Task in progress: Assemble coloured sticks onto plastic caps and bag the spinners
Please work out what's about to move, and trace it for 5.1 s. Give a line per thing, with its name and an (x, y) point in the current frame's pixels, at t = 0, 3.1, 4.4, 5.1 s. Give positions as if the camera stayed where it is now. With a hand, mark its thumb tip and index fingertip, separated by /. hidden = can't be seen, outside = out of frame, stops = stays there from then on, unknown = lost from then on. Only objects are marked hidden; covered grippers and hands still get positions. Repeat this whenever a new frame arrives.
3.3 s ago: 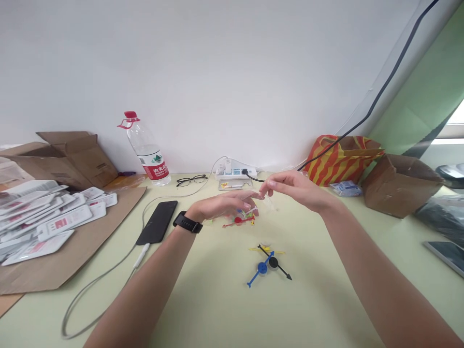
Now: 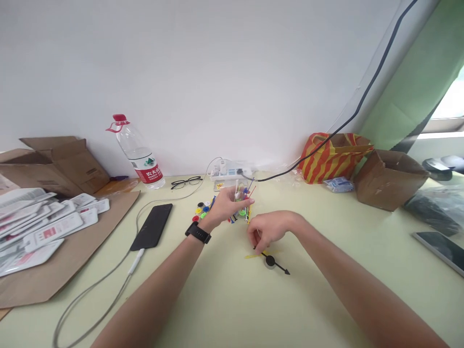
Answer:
clear plastic zip bag: (241, 205) hidden (272, 226) (268, 221)
assembled yellow spinner: (260, 253) (256, 204) (279, 227) (277, 226)
left hand: (254, 202)/(250, 197) (277, 215)/(269, 212) (283, 223)/(277, 212) (270, 208)/(269, 207)
right hand: (257, 264)/(258, 249) (270, 207)/(264, 206) (280, 178)/(275, 182) (277, 185)/(275, 189)

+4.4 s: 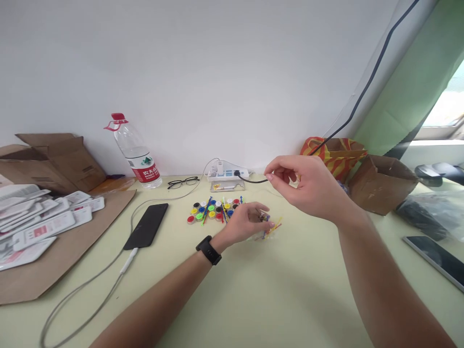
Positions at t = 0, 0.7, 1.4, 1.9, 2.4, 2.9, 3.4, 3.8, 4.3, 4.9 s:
clear plastic zip bag: (265, 228) (261, 223) (256, 198) (252, 209) (234, 188) (221, 183) (217, 179) (234, 209) (234, 214) (235, 208)
assembled blue spinner: hidden (261, 226) (254, 202) (249, 214) hidden hidden hidden hidden hidden hidden
assembled yellow spinner: (273, 229) (271, 228) (266, 202) (264, 213) hidden hidden hidden hidden hidden hidden
left hand: (276, 225)/(271, 214) (264, 210)/(263, 209) (239, 178)/(240, 174) (242, 186)/(240, 158) (229, 171)/(228, 162) (210, 157)/(206, 151) (206, 158)/(204, 149) (231, 184)/(235, 175) (234, 187)/(239, 179) (231, 184)/(237, 179)
right hand: (272, 180)/(268, 184) (270, 186)/(268, 191) (264, 191)/(266, 196) (259, 194)/(258, 199) (256, 194)/(253, 174) (241, 202)/(243, 206) (248, 189)/(247, 194) (239, 197)/(233, 203) (235, 204)/(233, 210) (249, 188)/(245, 195)

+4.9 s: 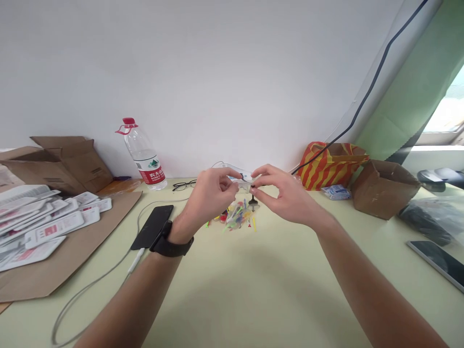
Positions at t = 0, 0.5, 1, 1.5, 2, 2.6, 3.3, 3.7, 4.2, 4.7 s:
clear plastic zip bag: (241, 210) (238, 212) (255, 216) (258, 203) (259, 204) (259, 268) (256, 276) (256, 274) (256, 275) (256, 282)
assembled blue spinner: hidden hidden (251, 224) (253, 215) (254, 205) (256, 270) (251, 277) (251, 274) (252, 275) (250, 281)
assembled black spinner: (253, 202) (255, 210) (258, 218) (263, 210) (265, 204) (265, 264) (259, 273) (259, 269) (260, 271) (260, 276)
assembled yellow spinner: hidden hidden (264, 218) (268, 212) (271, 206) (272, 262) (269, 272) (269, 269) (270, 271) (268, 275)
left hand: (238, 187)/(243, 182) (234, 193)/(238, 195) (238, 207)/(233, 214) (239, 180)/(237, 154) (254, 193)/(254, 185) (254, 238)/(254, 242) (248, 240)/(249, 236) (243, 238)/(247, 237) (248, 238)/(247, 234) (254, 245)/(253, 250)
right hand: (256, 191)/(252, 197) (252, 212)/(261, 217) (262, 199)/(263, 206) (269, 190)/(269, 195) (269, 180)/(270, 176) (265, 234)/(264, 238) (266, 238)/(258, 236) (268, 238)/(259, 237) (265, 242)/(261, 241) (260, 243)/(255, 238)

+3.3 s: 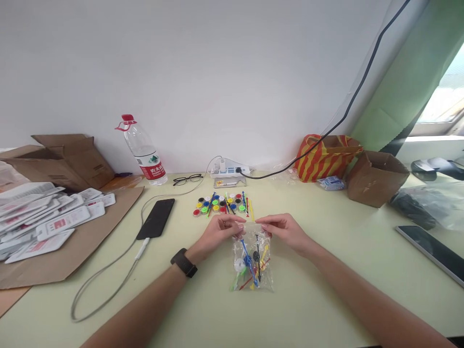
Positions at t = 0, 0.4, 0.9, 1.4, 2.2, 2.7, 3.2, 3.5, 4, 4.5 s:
assembled blue spinner: (248, 260) (248, 257) (249, 258) (248, 264) (248, 261) (247, 258) (246, 260) (251, 258) (250, 255) (250, 250)
assembled black spinner: (256, 256) (256, 253) (257, 254) (256, 259) (257, 258) (255, 254) (254, 257) (259, 254) (257, 251) (258, 246)
assembled yellow spinner: (265, 255) (265, 253) (265, 254) (264, 258) (264, 256) hidden hidden hidden hidden (266, 244)
left hand: (245, 228)/(246, 224) (241, 226)/(244, 225) (245, 226)/(245, 222) (251, 232)/(250, 237) (247, 233)/(247, 230) (243, 227)/(245, 228) (248, 232)/(247, 225) (246, 232)/(247, 226) (246, 231)/(246, 227) (243, 225)/(244, 223)
right hand: (261, 225)/(255, 224) (264, 226)/(255, 225) (261, 229)/(257, 229) (257, 230)/(252, 226) (257, 231)/(257, 232) (262, 228)/(255, 227) (254, 229)/(253, 235) (256, 228)/(257, 235) (258, 228)/(258, 233) (263, 224)/(257, 222)

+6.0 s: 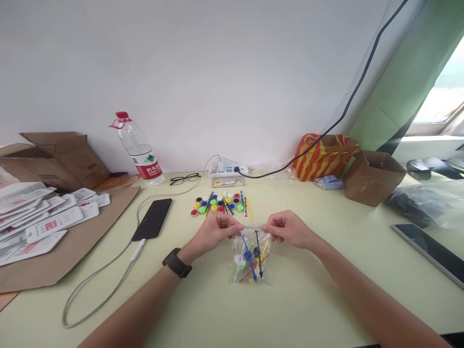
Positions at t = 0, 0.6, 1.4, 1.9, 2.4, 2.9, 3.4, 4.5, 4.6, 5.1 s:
clear plastic zip bag: (250, 255) (254, 261) (247, 265) (250, 264) (255, 271) (265, 228) hidden (317, 206) stops
assembled blue spinner: (247, 255) (251, 260) (244, 263) (246, 262) (252, 267) (263, 224) hidden hidden hidden hidden
assembled black spinner: (256, 251) (260, 255) (252, 259) (255, 259) (260, 263) (271, 225) hidden hidden hidden hidden
assembled yellow spinner: hidden hidden (260, 258) (263, 259) (268, 265) hidden hidden hidden hidden hidden
blue plastic cap: (236, 201) (236, 201) (236, 201) (236, 201) (236, 201) (236, 201) (236, 201) (236, 201) (236, 201) (241, 214)
left hand: (245, 228)/(242, 235) (248, 232)/(246, 238) (250, 236)/(247, 241) (243, 236)/(239, 241) (247, 240)/(243, 245) (239, 234)/(234, 238) (241, 233)/(236, 238) (236, 227)/(238, 220) (235, 226)/(237, 220) (231, 223)/(234, 218)
right hand: (261, 229)/(270, 237) (255, 232)/(259, 241) (255, 239)/(265, 243) (261, 237)/(271, 242) (253, 242)/(260, 246) (279, 210)/(282, 216) (317, 193)/(318, 197) (264, 209)/(261, 196) (258, 203)/(255, 191) (231, 200)/(231, 190)

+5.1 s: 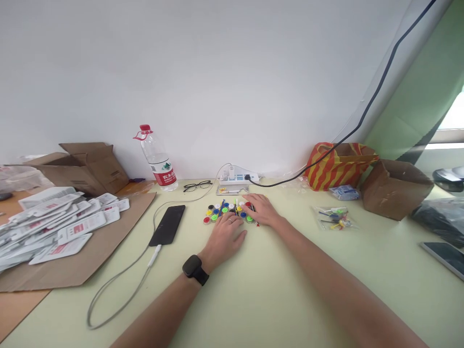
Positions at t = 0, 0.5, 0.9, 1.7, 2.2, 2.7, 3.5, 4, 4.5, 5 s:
yellow plastic cap: hidden (245, 216) (260, 246) (255, 242) (258, 244) (258, 245) (259, 239) (259, 241) (260, 243) (262, 244)
blue plastic cap: (254, 222) (261, 237) (267, 252) (275, 274) stops
black plastic cap: hidden hidden (269, 246) (280, 266) stops
yellow plastic stick: hidden hidden hidden hidden hidden (279, 236) hidden hidden (257, 243) (258, 248)
green plastic stick: hidden hidden (275, 226) (289, 238) (290, 237) (286, 233) (280, 225) stops
left hand: (245, 231)/(247, 226) (243, 231)/(246, 224) (260, 254)/(263, 237) (261, 248)/(265, 241) (266, 251)/(272, 245) (269, 250)/(269, 243) (267, 247)/(266, 240) (268, 248)/(268, 241) (270, 252)/(271, 244) (271, 258)/(272, 247)
right hand: (244, 207)/(243, 197) (250, 222)/(244, 215) (268, 257)/(258, 241) (288, 242)/(278, 241) (288, 240)/(282, 242) (291, 233)/(281, 231) (291, 231)/(290, 235) (290, 234)/(285, 237) (276, 245)/(270, 244) (273, 251)/(268, 254)

